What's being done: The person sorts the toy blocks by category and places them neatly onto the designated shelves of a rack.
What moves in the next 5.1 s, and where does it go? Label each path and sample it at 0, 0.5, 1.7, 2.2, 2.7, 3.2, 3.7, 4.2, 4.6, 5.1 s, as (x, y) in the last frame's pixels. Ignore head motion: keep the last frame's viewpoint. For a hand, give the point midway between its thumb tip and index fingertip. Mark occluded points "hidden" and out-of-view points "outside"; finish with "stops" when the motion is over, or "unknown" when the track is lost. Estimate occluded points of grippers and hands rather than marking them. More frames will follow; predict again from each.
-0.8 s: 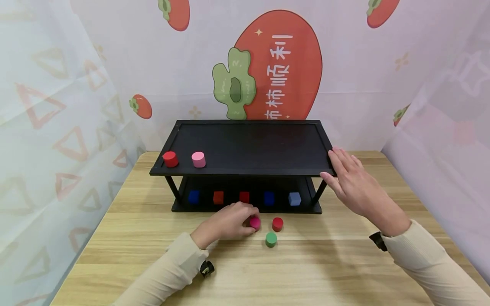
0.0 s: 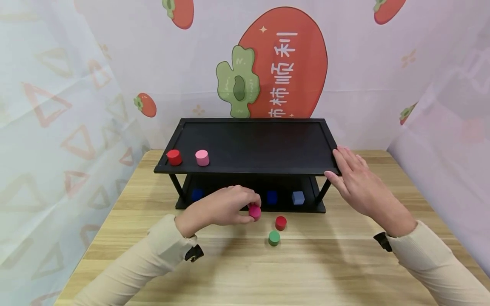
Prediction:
magenta cylinder block: (255, 212) (248, 188) (234, 156) stops
left hand: (256, 219) (249, 194) (234, 159) (232, 153) (237, 176) (245, 227) (264, 239) (276, 243) stops

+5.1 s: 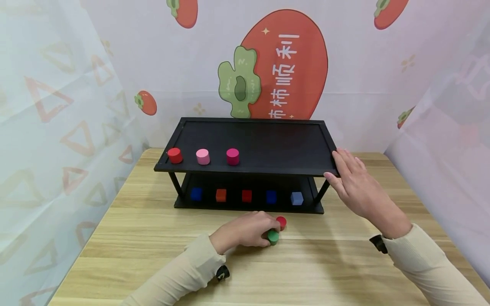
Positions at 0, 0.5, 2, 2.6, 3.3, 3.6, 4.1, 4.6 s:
green cylinder block: (273, 237) (271, 229) (267, 235) (274, 214) (265, 154) stops
left hand: (274, 242) (272, 236) (267, 235) (277, 221) (268, 159) (268, 159) (269, 161) (265, 160)

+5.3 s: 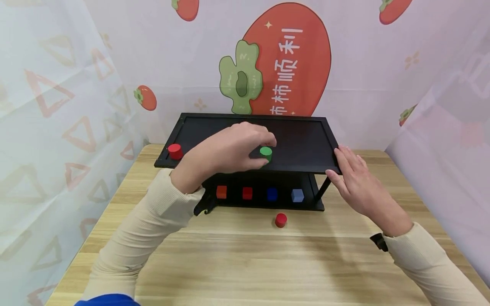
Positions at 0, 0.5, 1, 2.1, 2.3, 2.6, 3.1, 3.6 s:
red cylinder block: (281, 220) (281, 220) (281, 220) (281, 219) (286, 214) (299, 204) (302, 156) (300, 155)
left hand: (270, 158) (278, 205) (281, 223) (283, 223) (287, 220) (299, 210) (303, 163) (301, 160)

